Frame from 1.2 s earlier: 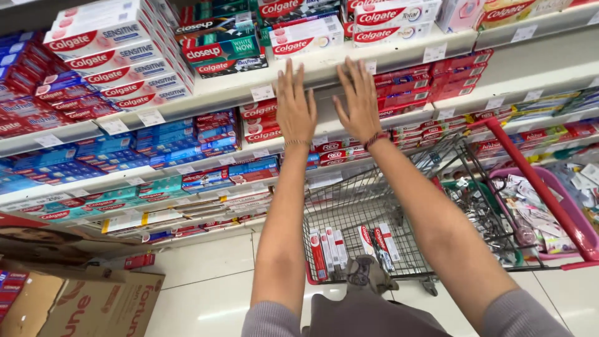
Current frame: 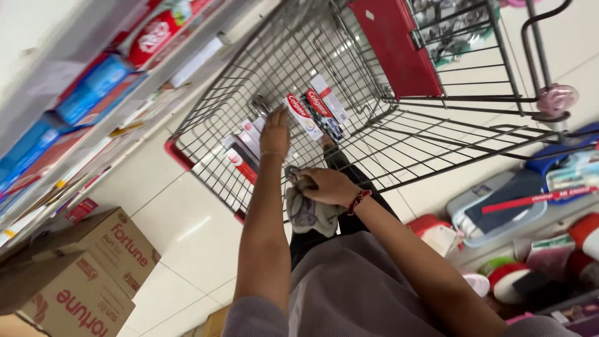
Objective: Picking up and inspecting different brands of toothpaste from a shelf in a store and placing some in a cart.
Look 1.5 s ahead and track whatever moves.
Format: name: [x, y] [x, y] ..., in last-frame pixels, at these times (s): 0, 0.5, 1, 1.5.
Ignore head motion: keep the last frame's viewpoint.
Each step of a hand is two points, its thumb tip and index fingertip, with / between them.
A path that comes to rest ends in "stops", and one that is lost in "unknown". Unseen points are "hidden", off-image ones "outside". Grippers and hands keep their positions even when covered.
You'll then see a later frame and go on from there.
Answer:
white and red Colgate toothpaste box: [303, 116] [306, 121] [289, 126] [269, 180]
grey cleaning cloth: [310, 209] [309, 213] [301, 199] [254, 286]
left hand: [285, 128]/[286, 110] [286, 112]/[293, 101] [288, 140]/[274, 126] [269, 178]/[269, 166]
right hand: [304, 193]/[303, 173] [299, 204]/[298, 179] [302, 181]/[294, 164] [265, 219]/[262, 205]

